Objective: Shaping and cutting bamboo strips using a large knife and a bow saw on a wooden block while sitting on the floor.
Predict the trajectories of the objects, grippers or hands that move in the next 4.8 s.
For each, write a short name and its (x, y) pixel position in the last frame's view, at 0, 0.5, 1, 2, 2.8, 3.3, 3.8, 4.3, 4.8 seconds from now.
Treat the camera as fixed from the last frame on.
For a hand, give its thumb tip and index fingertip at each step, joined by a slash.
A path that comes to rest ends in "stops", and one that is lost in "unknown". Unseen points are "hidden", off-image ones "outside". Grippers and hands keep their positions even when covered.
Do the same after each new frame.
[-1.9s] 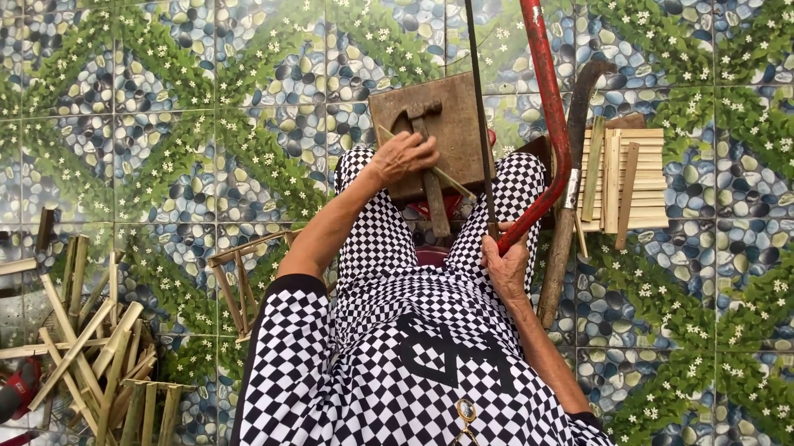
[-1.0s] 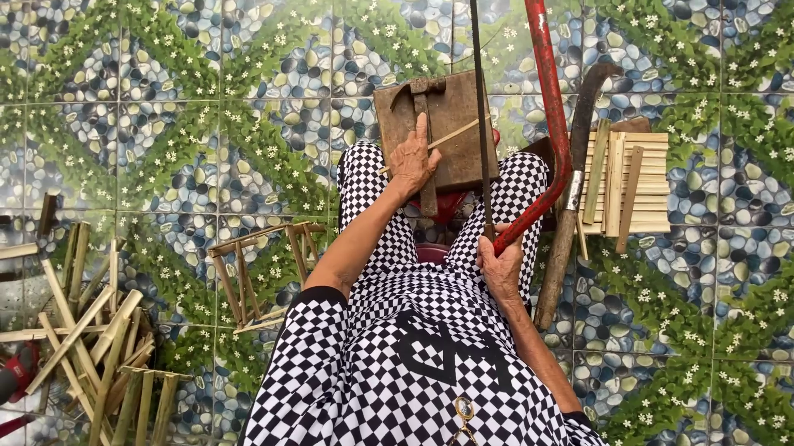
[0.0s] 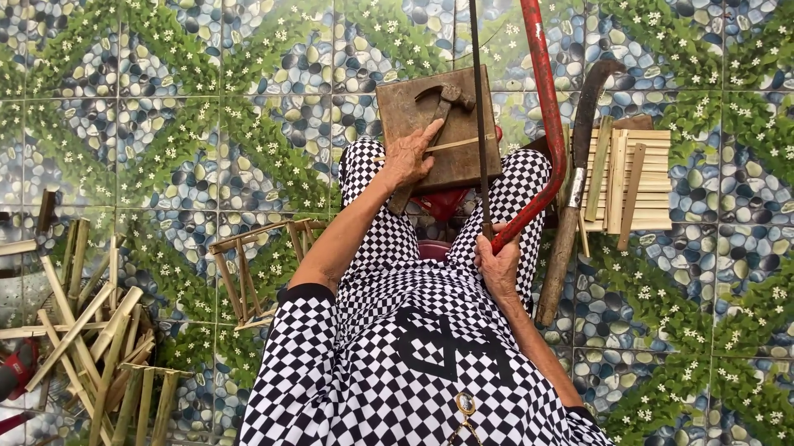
red bow saw: (548, 93) (547, 95) (548, 94) (547, 96) (549, 98) (555, 93) (555, 92) (553, 94) (531, 88)
thin bamboo strip: (434, 149) (436, 148) (435, 149) (438, 152) (428, 153) (439, 131) (440, 113) (444, 95) (404, 109)
claw hammer: (427, 139) (428, 139) (429, 139) (432, 141) (427, 148) (436, 134) (440, 113) (439, 106) (431, 110)
left hand: (430, 159)/(439, 120) (432, 156)/(440, 119) (434, 158)/(439, 122) (439, 157)/(446, 125) (424, 183)/(440, 141) (451, 144)/(432, 115) (463, 119)/(437, 108) (441, 101)/(437, 96) (403, 107)/(396, 108)

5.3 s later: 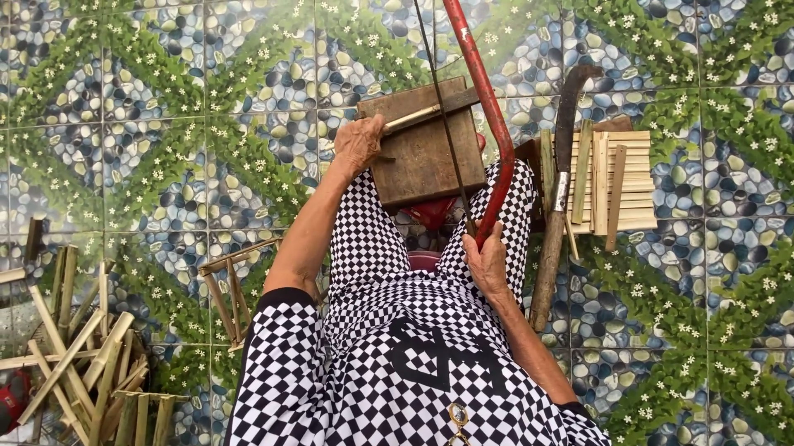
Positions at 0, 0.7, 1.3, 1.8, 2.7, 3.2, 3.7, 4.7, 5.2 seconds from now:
red bow saw: (486, 93) (472, 95) (452, 98) (458, 101) stops
left hand: (383, 127)/(376, 130) (377, 127)/(381, 125) (377, 125)/(380, 122) (418, 121)/(418, 105) (420, 124)/(417, 106) (418, 110)/(416, 112) (420, 111)/(416, 112) stops

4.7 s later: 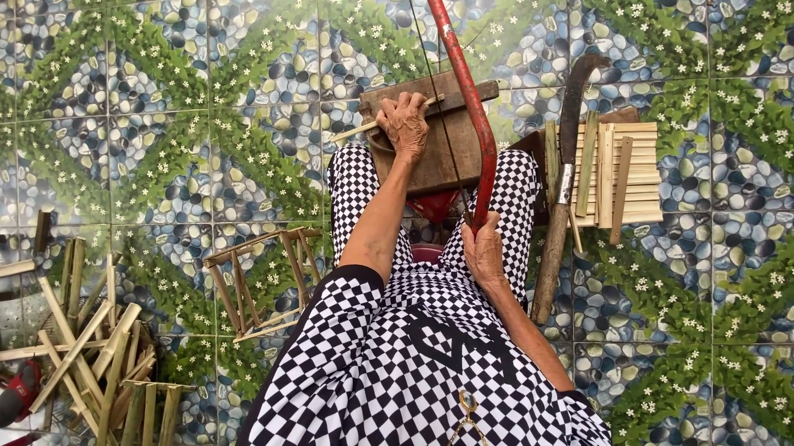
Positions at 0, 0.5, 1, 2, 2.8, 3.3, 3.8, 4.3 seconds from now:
red bow saw: (470, 93) (468, 91) (469, 87) (476, 91) (466, 89) (462, 89) (473, 89) (490, 80)

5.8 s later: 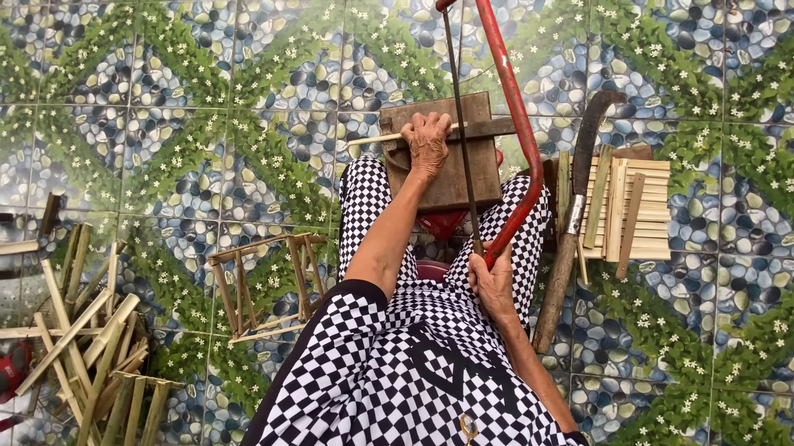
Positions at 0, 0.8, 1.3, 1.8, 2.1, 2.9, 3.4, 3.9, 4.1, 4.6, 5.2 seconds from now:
red bow saw: (517, 109) (540, 105) (629, 105) (773, 169) (744, 121) (658, 113) (619, 122) (595, 129) (581, 127) (547, 127) (534, 131)
thin bamboo strip: (403, 135) (426, 135) (415, 104) (424, 134) (420, 134) (408, 148) (412, 149) (440, 142) (442, 141) (441, 139) (438, 135)
claw hammer: (447, 134) (447, 134) (447, 134) (435, 134) (438, 135) (431, 150) (433, 148) (432, 152) (426, 153) stops
left hand: (452, 124)/(447, 130) (480, 108)/(474, 105) (466, 84)/(467, 91) (469, 153)/(463, 125) (456, 141)/(456, 125) (449, 157)/(447, 143) (455, 152)/(451, 140) (485, 134)/(482, 129) (482, 135)/(483, 129) (475, 138)/(486, 123) (478, 136)/(478, 116)
right hand: (474, 254)/(485, 245) (496, 247)/(509, 240) (522, 274)/(534, 258) (579, 272)/(600, 266) (565, 271)/(584, 265) (533, 268)/(549, 260) (523, 270)/(538, 264) (522, 271)/(535, 265) (516, 268)/(530, 261) (513, 265)/(524, 259) (505, 261)/(521, 255)

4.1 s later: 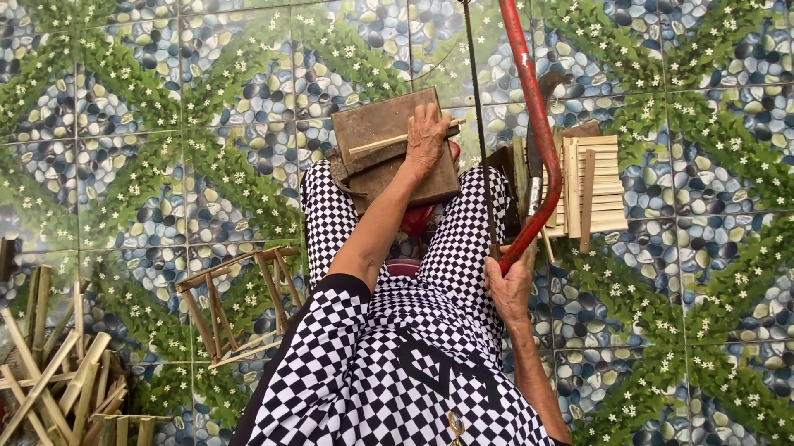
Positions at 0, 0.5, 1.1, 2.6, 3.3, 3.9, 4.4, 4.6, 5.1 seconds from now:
red bow saw: (536, 109) (506, 111) (493, 117) (490, 123) (477, 119) (491, 119) (514, 115) (504, 114) (570, 107)
left hand: (446, 126)/(445, 120) (439, 130)/(448, 114) (443, 127)/(440, 108) (426, 131)/(425, 118) (431, 124)/(436, 120) (439, 122)/(437, 120) stops
right hand: (490, 253)/(504, 245) (489, 251)/(500, 244) (481, 248)/(496, 240) (468, 256)/(483, 250) (468, 254)/(483, 245) (469, 251)/(483, 243) (473, 254)/(484, 246) (475, 255)/(486, 247) (498, 244)/(511, 236)

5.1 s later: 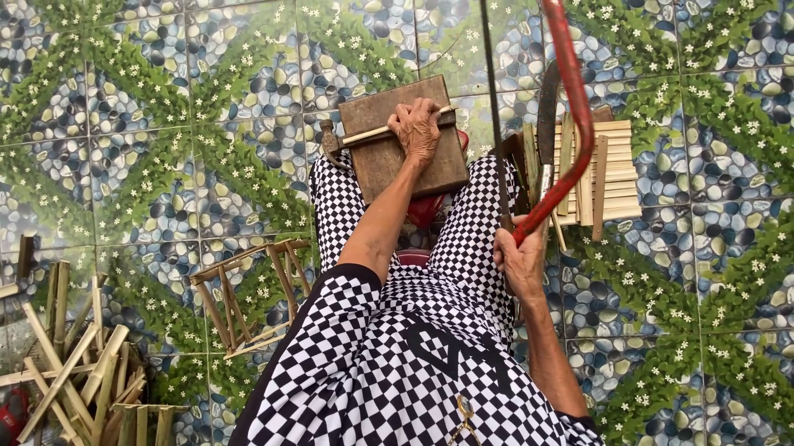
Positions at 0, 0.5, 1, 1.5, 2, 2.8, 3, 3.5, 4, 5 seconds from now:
red bow saw: (574, 87) (493, 89) (509, 87) (514, 86) (482, 78) (460, 75) (459, 78) (461, 81) (462, 85) (463, 88)
left hand: (441, 113)/(437, 111) (436, 117)/(432, 119) (445, 125)/(438, 124) (439, 121)/(442, 116) (431, 114)/(431, 107) (431, 105)/(429, 109) (430, 107)/(429, 111) (432, 103)/(428, 105) (424, 96)/(429, 100) (422, 100)/(429, 102)
right hand: (503, 228)/(516, 221) (468, 228)/(479, 220) (471, 226)/(482, 218) (476, 227)/(486, 220) (467, 210)/(478, 203) (461, 217)/(474, 209) (461, 212)/(474, 204) (461, 215)/(474, 207) (468, 219)/(480, 210) (465, 212)/(476, 203)

